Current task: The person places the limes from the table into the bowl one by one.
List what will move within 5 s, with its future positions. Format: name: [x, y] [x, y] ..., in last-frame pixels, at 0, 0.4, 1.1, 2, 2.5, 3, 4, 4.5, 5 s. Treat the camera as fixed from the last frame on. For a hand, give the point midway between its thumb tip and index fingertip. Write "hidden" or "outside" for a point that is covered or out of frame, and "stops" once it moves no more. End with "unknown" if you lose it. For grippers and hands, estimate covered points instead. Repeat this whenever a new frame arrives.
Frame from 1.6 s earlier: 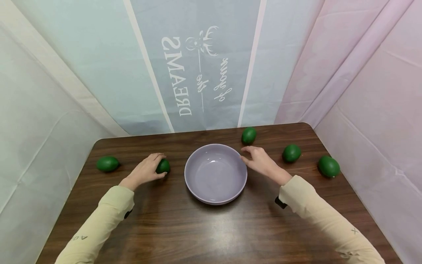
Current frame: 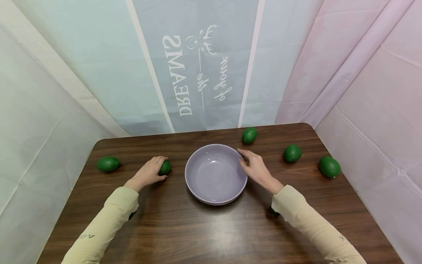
green lime: [165, 168] [165, 169] [164, 167] [167, 166] [171, 164] [173, 163] [174, 158] [177, 157] [181, 156]
left hand: [169, 168] [169, 169] [168, 168] [171, 167] [175, 166] [178, 165] [180, 159] [184, 159] [187, 158]

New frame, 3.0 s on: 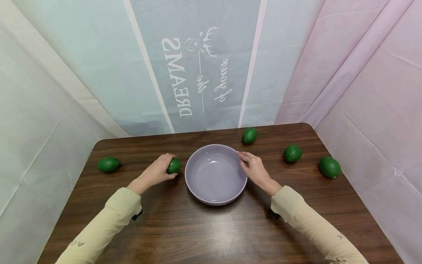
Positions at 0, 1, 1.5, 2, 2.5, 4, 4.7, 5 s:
green lime: [173, 166] [174, 161] [178, 160] [181, 159] [187, 159] [203, 158] [206, 162] [207, 164]
left hand: [178, 167] [180, 162] [184, 161] [187, 161] [193, 160] [208, 160] [211, 165] [213, 166]

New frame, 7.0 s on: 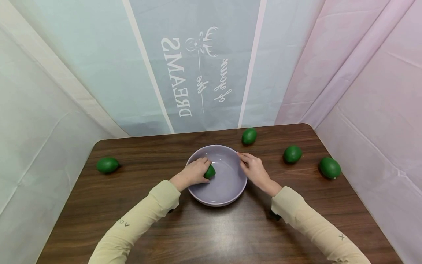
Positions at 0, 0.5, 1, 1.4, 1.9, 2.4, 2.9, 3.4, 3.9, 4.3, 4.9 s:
left hand: [213, 175] [214, 174] [214, 172] [214, 170] [213, 166] [209, 161] [203, 157] [195, 156] [186, 154] [181, 153] [171, 152]

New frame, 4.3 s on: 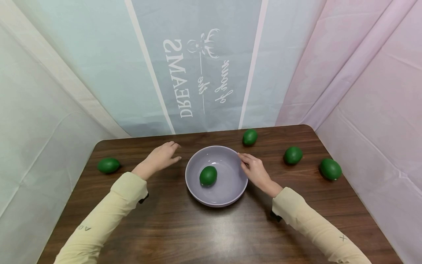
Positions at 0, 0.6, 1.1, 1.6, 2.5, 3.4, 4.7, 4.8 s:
left hand: [182, 154] [172, 153] [165, 153] [158, 154] [147, 154] [135, 154] [121, 159] [120, 160]

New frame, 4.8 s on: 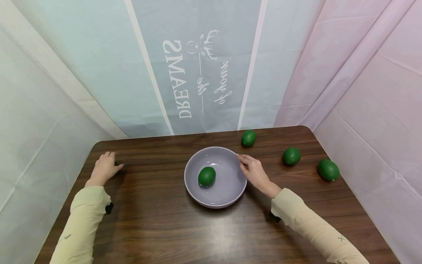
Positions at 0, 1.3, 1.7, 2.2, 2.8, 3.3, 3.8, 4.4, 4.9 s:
green lime: [106, 166] [106, 166] [107, 167] [108, 168] [112, 168] [117, 165] [122, 164] [128, 163] [134, 162]
left hand: [119, 160] [112, 165] [110, 168] [110, 170] [113, 168] [120, 165] [125, 164] [132, 163] [138, 163]

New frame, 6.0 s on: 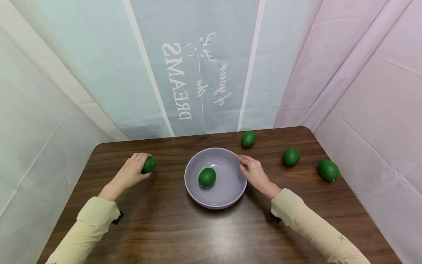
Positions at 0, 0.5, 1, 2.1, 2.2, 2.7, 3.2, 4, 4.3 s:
green lime: [148, 165] [153, 166] [158, 168] [168, 170] [168, 170] [175, 171] [181, 172] [190, 175] [193, 177]
left hand: [152, 166] [157, 167] [163, 168] [174, 171] [175, 171] [181, 171] [187, 173] [197, 176] [201, 178]

